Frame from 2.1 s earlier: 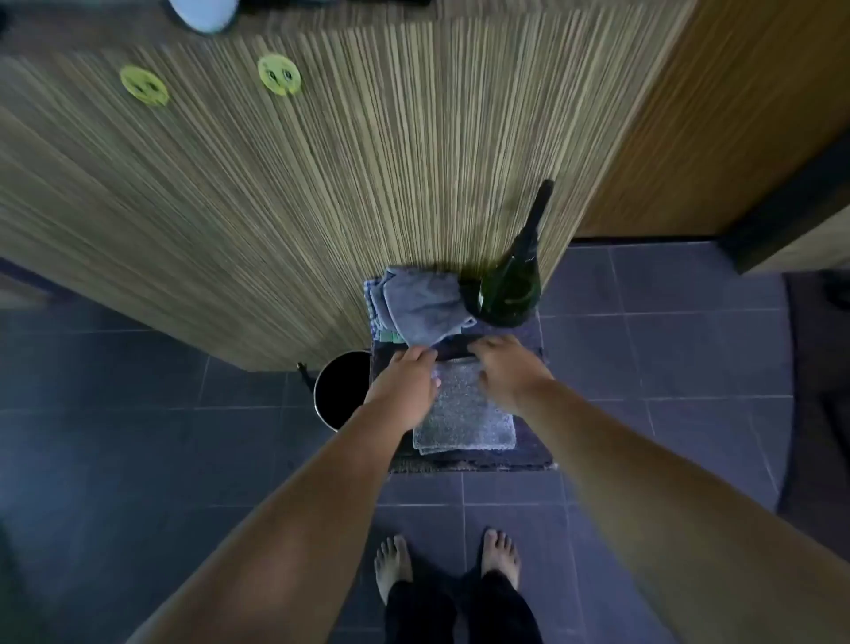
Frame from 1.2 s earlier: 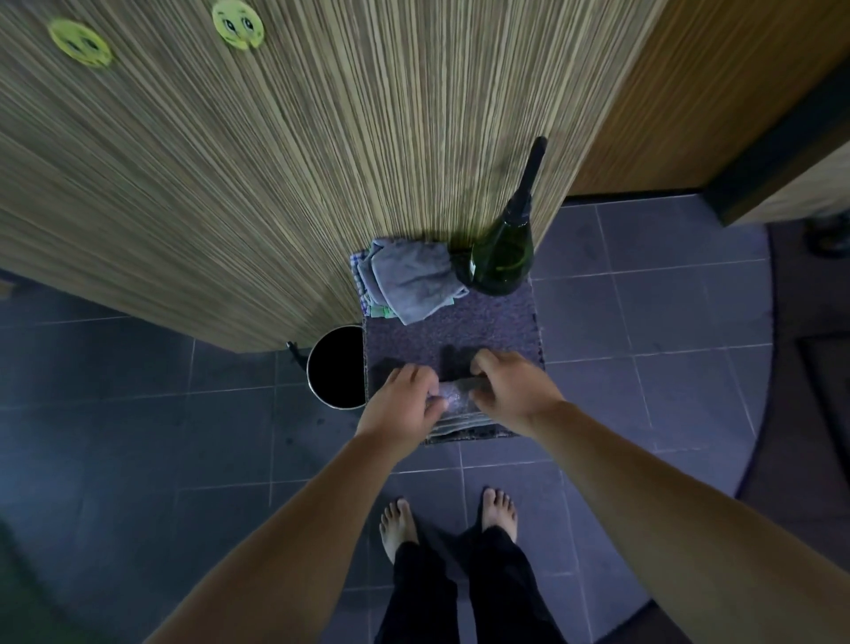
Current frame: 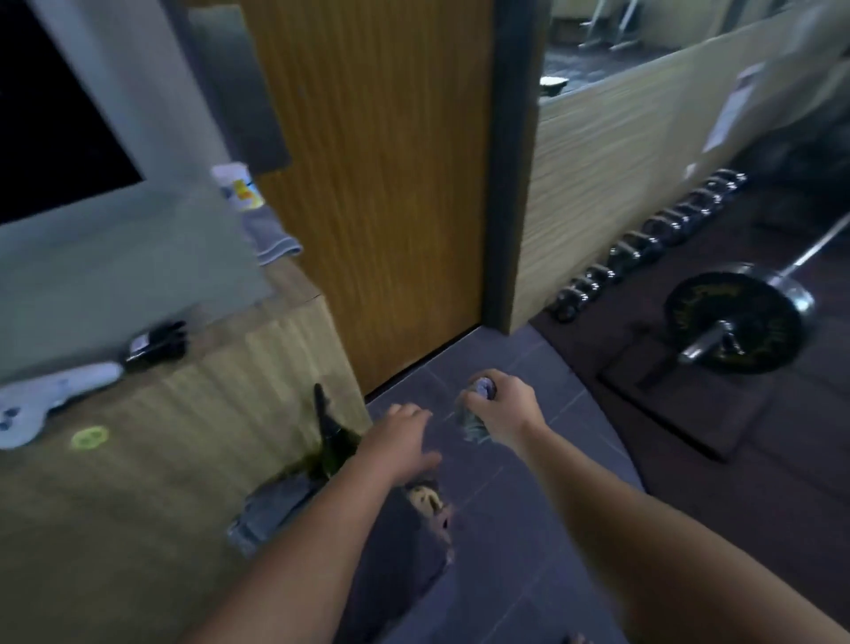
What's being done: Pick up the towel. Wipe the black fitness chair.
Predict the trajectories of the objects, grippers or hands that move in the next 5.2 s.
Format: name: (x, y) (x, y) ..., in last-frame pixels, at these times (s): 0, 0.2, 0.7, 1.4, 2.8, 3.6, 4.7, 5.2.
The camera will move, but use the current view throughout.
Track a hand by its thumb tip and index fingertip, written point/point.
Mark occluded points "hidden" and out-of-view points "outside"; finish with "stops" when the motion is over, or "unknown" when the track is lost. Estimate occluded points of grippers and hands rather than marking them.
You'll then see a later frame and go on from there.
small light gray towel: (477, 409) (596, 358) outside outside hidden hidden outside outside
left hand: (444, 448)/(429, 405) (548, 391)/(538, 354) (801, 313)/(795, 290) outside unknown
right hand: (470, 391)/(471, 393) (588, 343)/(591, 347) outside outside unknown

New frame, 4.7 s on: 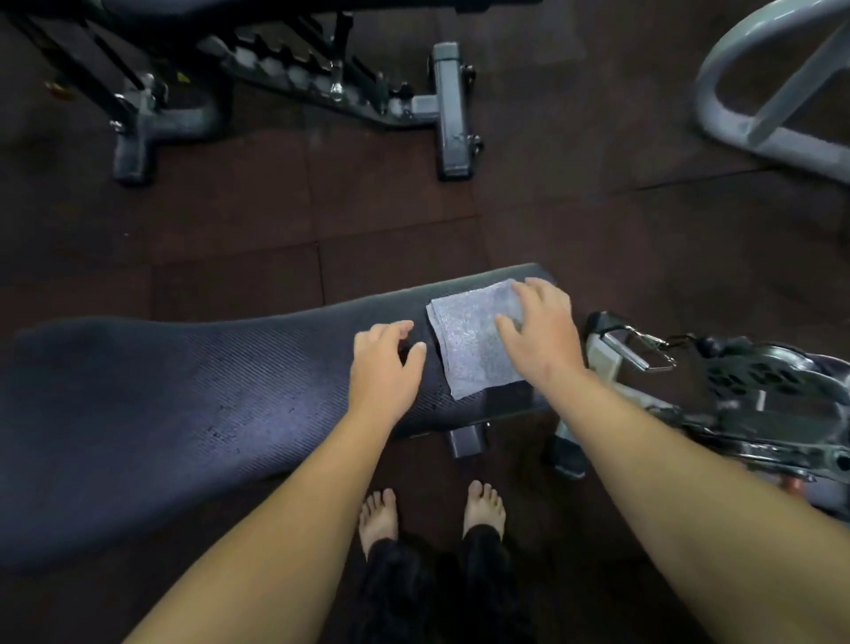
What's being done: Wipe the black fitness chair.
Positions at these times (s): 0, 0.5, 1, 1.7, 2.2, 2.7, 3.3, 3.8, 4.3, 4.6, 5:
small light gray towel: (483, 337) (479, 376) (489, 364) (529, 298) (478, 292) (449, 306) (447, 307) (500, 291) (445, 390) (521, 379) (518, 378)
left hand: (416, 344)/(409, 325) (389, 350)/(371, 308) (389, 351)/(371, 310) (391, 351)/(372, 310) (388, 353)/(369, 312) (388, 351)/(369, 310) (347, 354)/(326, 313) stops
right hand: (503, 318)/(513, 289) (439, 377)/(451, 327) (460, 370)/(463, 322) (499, 288)/(514, 250) (438, 280)/(454, 270) (410, 298)/(428, 287) (414, 306)/(429, 280) (467, 282)/(486, 277) (412, 379)/(445, 343) (492, 361)/(531, 334) (487, 367)/(519, 330)

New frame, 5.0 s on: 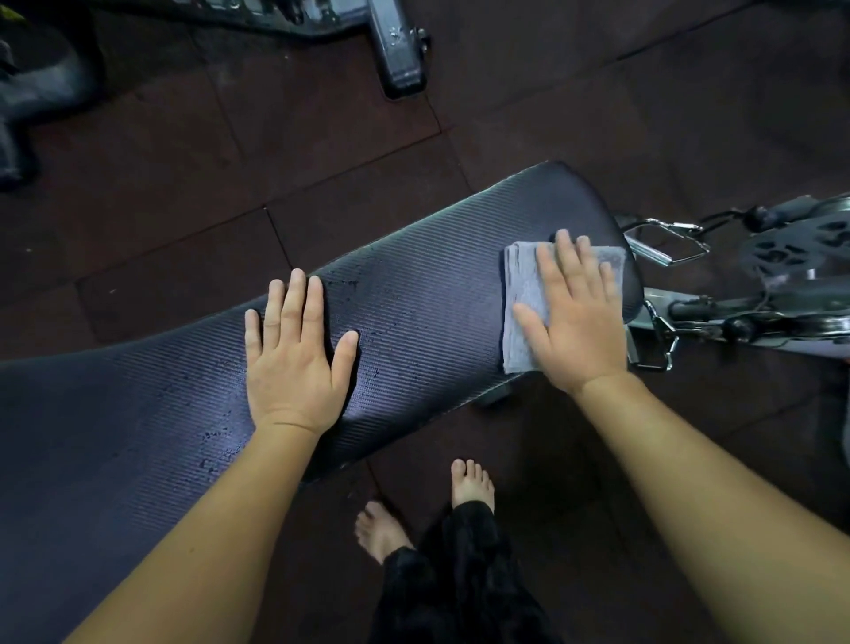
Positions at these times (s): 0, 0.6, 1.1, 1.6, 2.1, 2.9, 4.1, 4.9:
small light gray towel: (563, 308) (466, 327) (376, 305) (315, 309) (294, 329) (414, 370) (386, 392) (188, 413)
left hand: (346, 329)/(304, 282) (265, 374)/(225, 324) (207, 400)/(164, 350) (208, 400)/(166, 352) (208, 400)/(166, 352) (206, 400)/(163, 351) (206, 400)/(165, 349) (51, 453)/(20, 400)
right hand: (522, 304)/(549, 249) (417, 323)/(452, 263) (324, 299)/(359, 239) (253, 317)/(282, 266) (230, 341)/(251, 282) (368, 365)/(398, 310) (342, 397)/(359, 337) (134, 427)/(155, 355)

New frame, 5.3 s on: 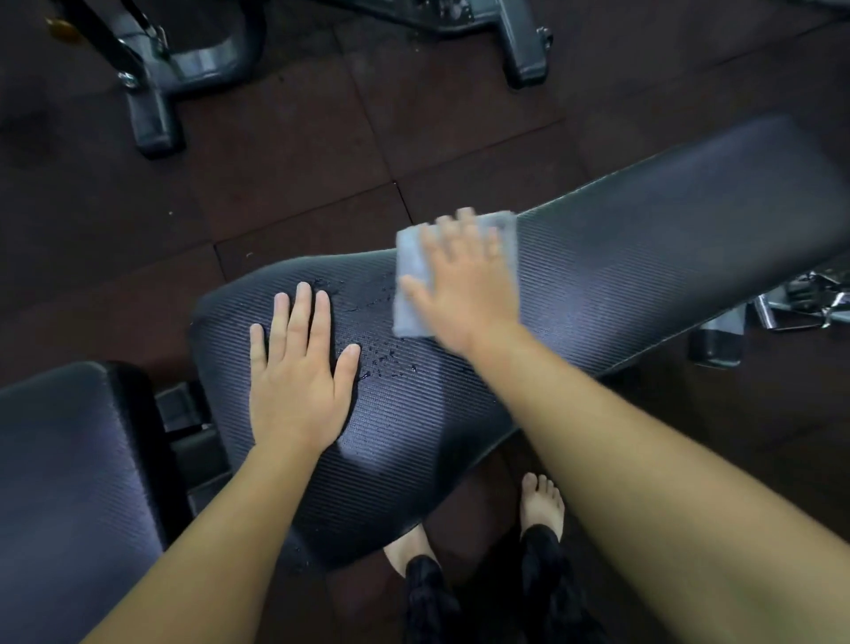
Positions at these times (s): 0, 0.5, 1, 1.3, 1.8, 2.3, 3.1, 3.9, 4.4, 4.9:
small light gray towel: (457, 274) (447, 270) (456, 315) (554, 315) (513, 381) (459, 431) (464, 382) (418, 374) (425, 305) (411, 288)
left hand: (348, 344)/(313, 296) (346, 345)/(311, 297) (347, 344)/(311, 297) (349, 345)/(312, 297) (349, 344)/(312, 297) (349, 344)/(313, 296) (307, 391)/(281, 334) (155, 444)/(126, 387) (143, 446)/(121, 393) (139, 446)/(120, 394)
right hand: (410, 271)/(436, 223) (399, 272)/(419, 231) (412, 326)/(425, 267) (508, 314)/(542, 262) (467, 386)/(496, 325) (415, 441)/(436, 374) (417, 382)/(459, 323) (375, 376)/(406, 312) (378, 307)/(411, 252) (363, 286)/(397, 235)

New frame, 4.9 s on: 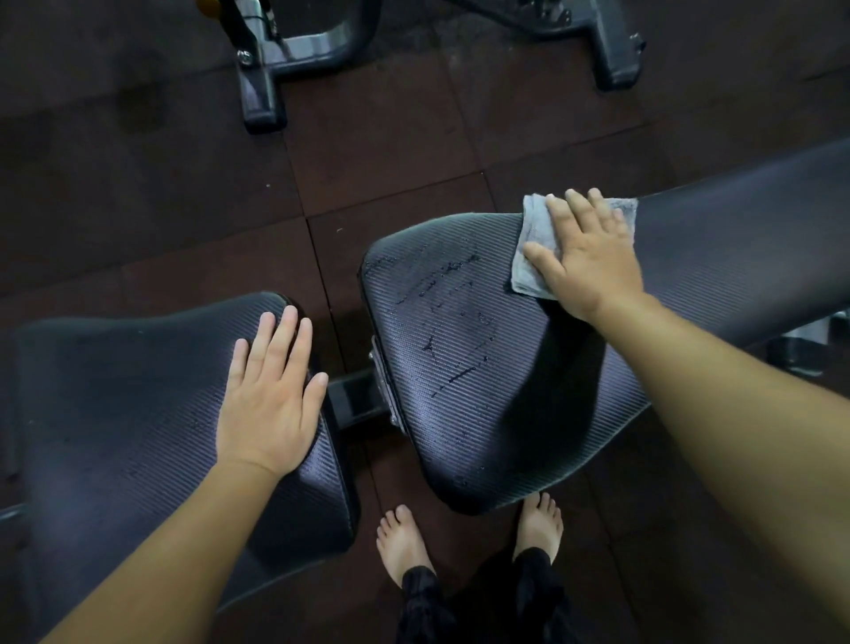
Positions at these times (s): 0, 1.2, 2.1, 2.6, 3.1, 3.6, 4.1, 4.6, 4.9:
small light gray towel: (572, 248) (407, 270) (429, 299) (449, 383) (471, 411) (484, 464) (460, 446) (444, 412) (460, 459)
left hand: (315, 373)/(296, 325) (315, 374)/(296, 324) (316, 374)/(297, 324) (312, 402)/(280, 352) (308, 414)/(281, 363) stops
right hand: (531, 241)/(557, 200) (339, 281)/(349, 252) (376, 306)/(392, 245) (397, 399)/(404, 330) (427, 426)/(422, 360) (439, 472)/(451, 407) (408, 451)/(415, 389) (397, 411)/(397, 356) (417, 468)/(417, 405)

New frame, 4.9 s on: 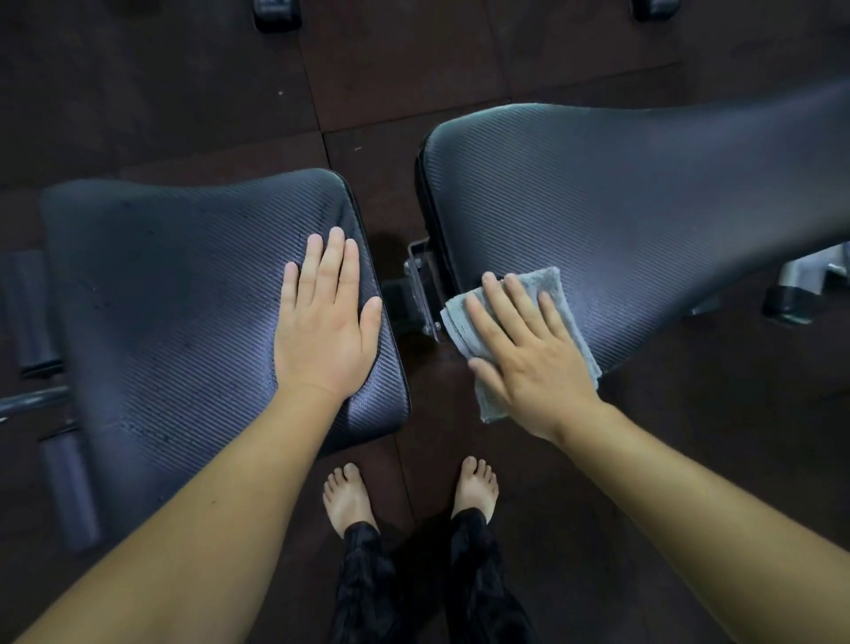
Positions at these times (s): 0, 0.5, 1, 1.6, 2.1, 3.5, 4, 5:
small light gray towel: (519, 343) (495, 285) (564, 159) (566, 301) (557, 349) (300, 291) (304, 330) (296, 336)
left hand: (369, 294)/(339, 243) (369, 296)/(338, 242) (368, 296)/(338, 243) (367, 296)/(335, 243) (369, 294)/(337, 243) (177, 330)/(137, 275) stops
right hand: (474, 352)/(477, 292) (450, 294)/(450, 235) (523, 145)/(554, 100) (520, 303)/(533, 244) (506, 362)/(536, 294) (254, 299)/(268, 236) (264, 346)/(272, 279) (256, 358)/(257, 288)

